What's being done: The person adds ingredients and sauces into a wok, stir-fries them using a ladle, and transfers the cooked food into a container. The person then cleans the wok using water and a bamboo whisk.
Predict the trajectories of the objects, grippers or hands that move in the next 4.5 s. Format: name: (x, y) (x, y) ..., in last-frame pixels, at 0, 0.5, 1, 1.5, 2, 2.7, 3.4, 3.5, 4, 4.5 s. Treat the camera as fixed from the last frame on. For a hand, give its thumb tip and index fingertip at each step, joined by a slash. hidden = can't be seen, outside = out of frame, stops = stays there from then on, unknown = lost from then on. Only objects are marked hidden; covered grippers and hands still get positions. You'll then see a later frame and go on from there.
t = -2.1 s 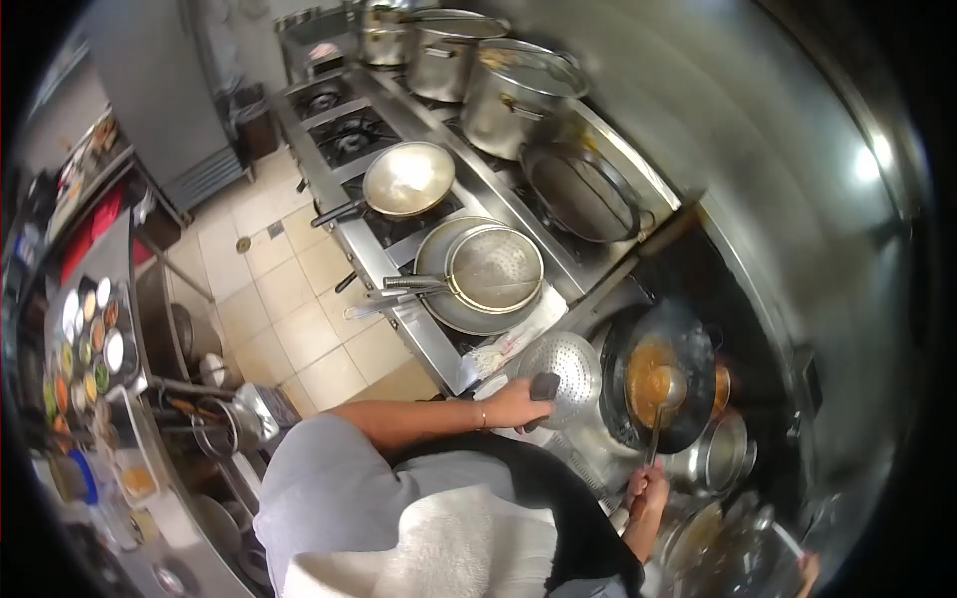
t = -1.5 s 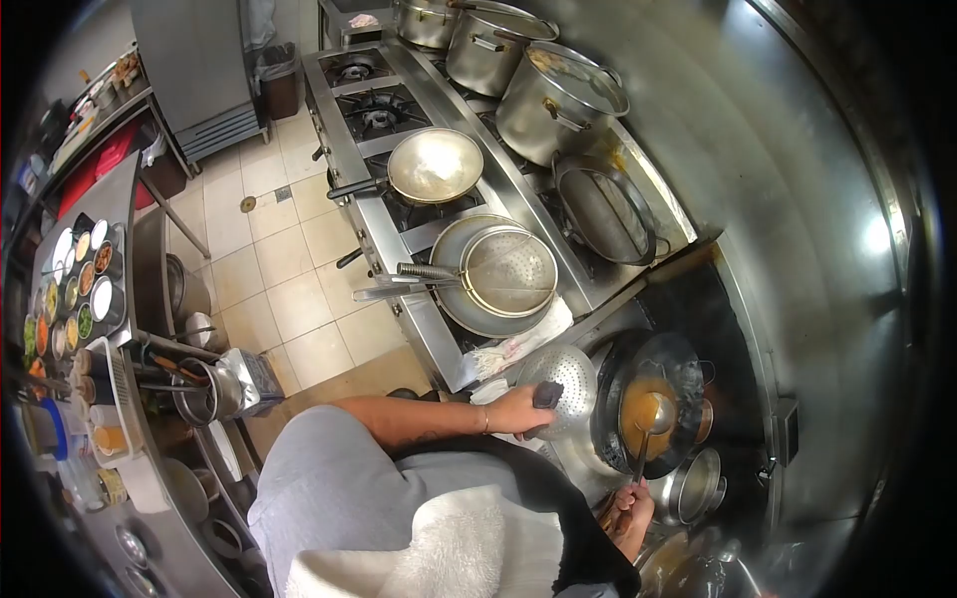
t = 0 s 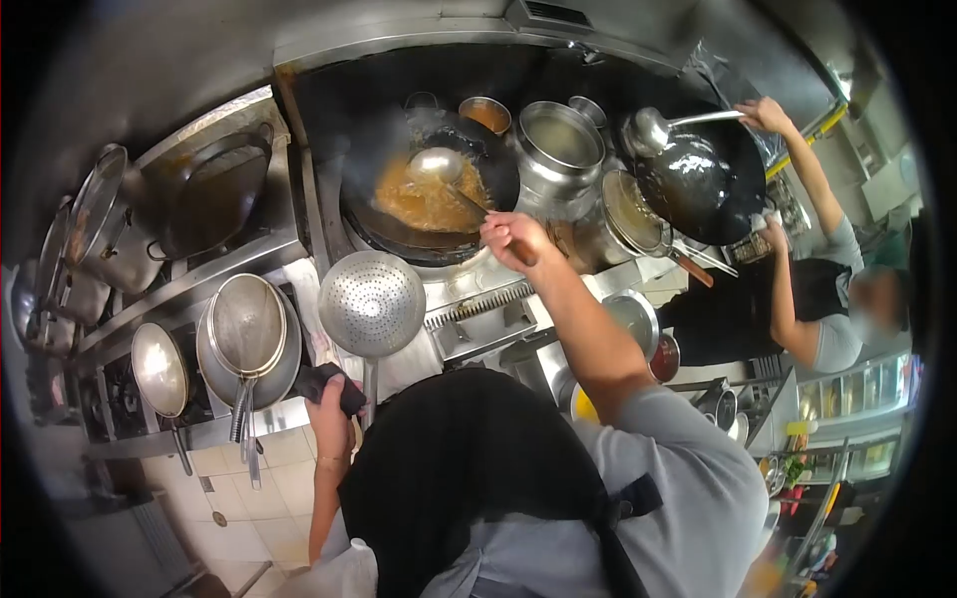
long-handled metal ladle: (456, 193) (460, 203) (481, 178) (453, 214) (440, 224) (405, 185) (424, 185) (422, 196) (405, 228) (397, 215)
bamboo whisk: (547, 244) (547, 244) (547, 244) (547, 244) (567, 234) (454, 175) (435, 190) (441, 192) (438, 179) (449, 172)
small dark cloth: (329, 387) (325, 393) (402, 352) stops
left hand: (338, 374)/(338, 370) (334, 380)/(333, 375) (413, 345)/(405, 345) (413, 259)/(426, 258) (394, 284)/(396, 267) (340, 190)/(339, 194) (377, 203)/(368, 204) (376, 215)/(369, 213) (354, 290)/(357, 300) (364, 288)/(369, 297)
right hand: (486, 217)/(492, 221) (491, 235)/(490, 233) (492, 245)/(494, 218) (505, 248)/(503, 235) (577, 261)/(575, 242) (480, 175)/(472, 171) (472, 197)/(473, 195) (475, 192)/(474, 188) (473, 187)/(468, 176) (479, 188)/(474, 171)

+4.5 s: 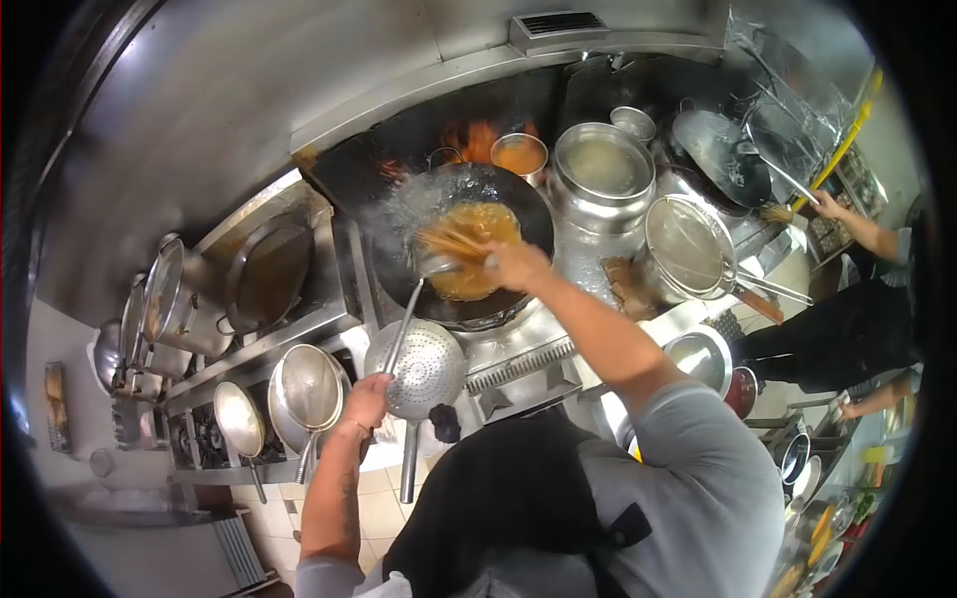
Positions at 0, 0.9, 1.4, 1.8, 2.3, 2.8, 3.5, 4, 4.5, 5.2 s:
long-handled metal ladle: (414, 299) (431, 291) (432, 287) (441, 307) (391, 319) (369, 288) (610, 277) (499, 250) stops
bamboo whisk: (461, 247) (494, 217) (485, 243) (471, 250) (507, 147) (619, 80) (702, 277) (614, 281) (428, 286) (465, 189)
small dark cloth: (444, 423) (444, 423) (444, 423) (444, 423) (444, 423) (444, 423) (444, 423) (444, 423) (442, 421) (408, 432)
left hand: (386, 374)/(395, 378) (390, 370)/(402, 380) (393, 370)/(406, 380) (382, 385)/(371, 385) (347, 380)/(344, 386) (383, 372)/(380, 386) (575, 332)/(561, 338) (549, 368)/(544, 377) (450, 424)/(427, 416) (405, 422)/(407, 413)
right hand: (491, 262)/(488, 240) (517, 241)/(513, 222) (509, 253)/(500, 236) (513, 270)/(508, 250) (549, 208)/(542, 167) (633, 177)/(641, 102) (705, 332)/(719, 301) (651, 329)/(649, 293) (462, 287)/(456, 275) (474, 217)/(479, 209)

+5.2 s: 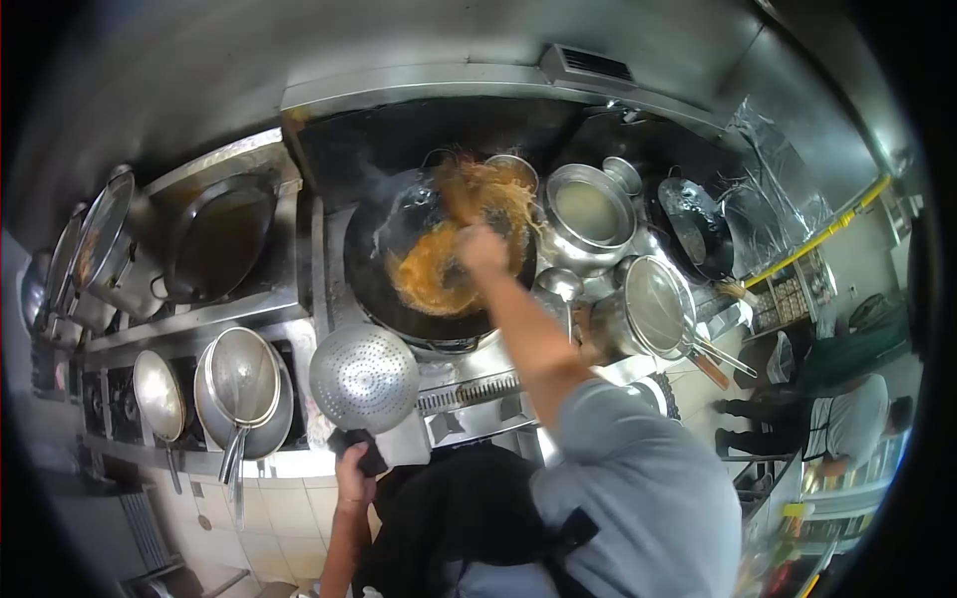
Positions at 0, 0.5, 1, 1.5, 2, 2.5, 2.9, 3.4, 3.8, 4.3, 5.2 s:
long-handled metal ladle: (567, 303) (567, 303) (567, 303) (567, 303) (567, 303) (567, 303) (567, 303) (567, 303) (567, 303) (567, 303) (619, 354)
black wok: (441, 254) (441, 254) (441, 254) (441, 254) (441, 254) (441, 254) (441, 254) (441, 260) (439, 259) (431, 281) (475, 200)
bamboo whisk: (461, 202) (482, 226) (427, 231) (397, 283) (471, 277) (460, 306) (454, 297) (419, 271) (473, 203) (496, 328) (540, 353)
small dark cloth: (359, 450) (338, 463) (326, 472) (324, 467) (311, 475) (318, 463) (368, 408) (450, 349) (460, 352) (431, 382) (477, 292)
left hand: (361, 441)/(361, 430) (341, 458)/(347, 448) (333, 457)/(335, 458) (327, 458)/(328, 450) (315, 463)/(316, 456) (322, 448)/(325, 444) (369, 386)/(381, 391) (446, 318)/(460, 331) (457, 329)/(463, 335) (436, 362)/(439, 371) (496, 294)/(484, 295)
right hand: (466, 234)/(470, 226) (498, 251)/(500, 252) (453, 252)/(453, 250) (435, 301)/(432, 292) (493, 284)/(496, 282) (488, 312)/(482, 303) (491, 306)/(491, 302) (447, 296)/(443, 287) (491, 233)/(496, 223) (554, 349)/(543, 327) (575, 409)/(585, 405)

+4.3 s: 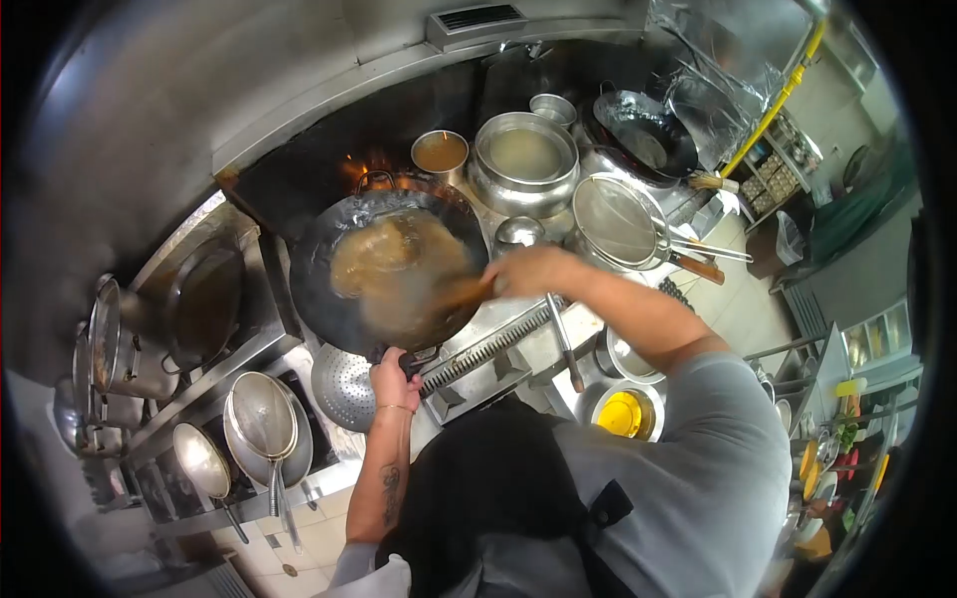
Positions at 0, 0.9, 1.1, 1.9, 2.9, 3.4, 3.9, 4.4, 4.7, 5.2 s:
long-handled metal ladle: (550, 302) (550, 281) (563, 265) (512, 158) (532, 181) (425, 142) (523, 174) (427, 147) (478, 103) (543, 138)
black wok: (389, 272) (408, 184) (405, 192) (391, 252) stops
bamboo whisk: (456, 295) (518, 304) stops
small dark cloth: (401, 362) (408, 267) (404, 280) (425, 336) (335, 474) (324, 479) (314, 491) (316, 469) (317, 466) (320, 443)
left hand: (400, 342)/(405, 350) (428, 263)/(421, 267) (423, 281)/(406, 279) (416, 317)/(421, 325) (313, 458)/(337, 459) (299, 465)/(321, 465) (295, 480)/(313, 475) (292, 455)/(313, 447) (297, 449)/(319, 442) (302, 424)/(326, 418)
right hand: (499, 295)/(486, 278) (569, 349)/(579, 341) (567, 346)/(573, 345) (514, 175)/(519, 180) (533, 183)/(534, 183) (434, 146)/(435, 144) (522, 182)/(522, 183) (439, 167)/(439, 162) (525, 182)/(512, 147) (570, 185)/(568, 162)

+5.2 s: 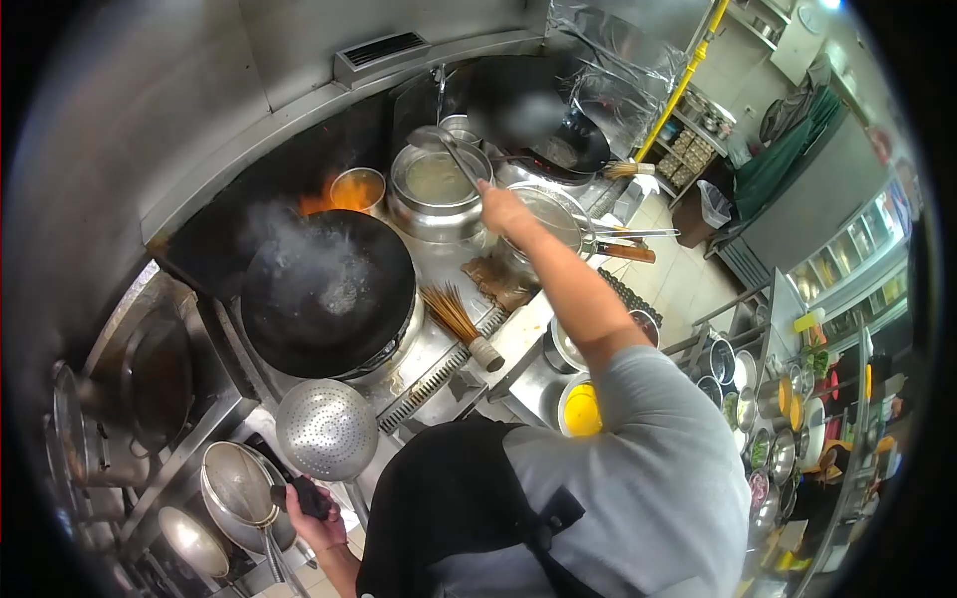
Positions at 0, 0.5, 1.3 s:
long-handled metal ladle: (456, 160) (453, 202) (460, 295)
small dark cloth: (304, 498) (316, 492) (347, 456)
left hand: (281, 483)/(303, 473) (290, 474)/(315, 467) (336, 434)/(354, 438)
right hand: (489, 200)/(483, 179) (469, 231)/(470, 225) (497, 342)/(503, 347)

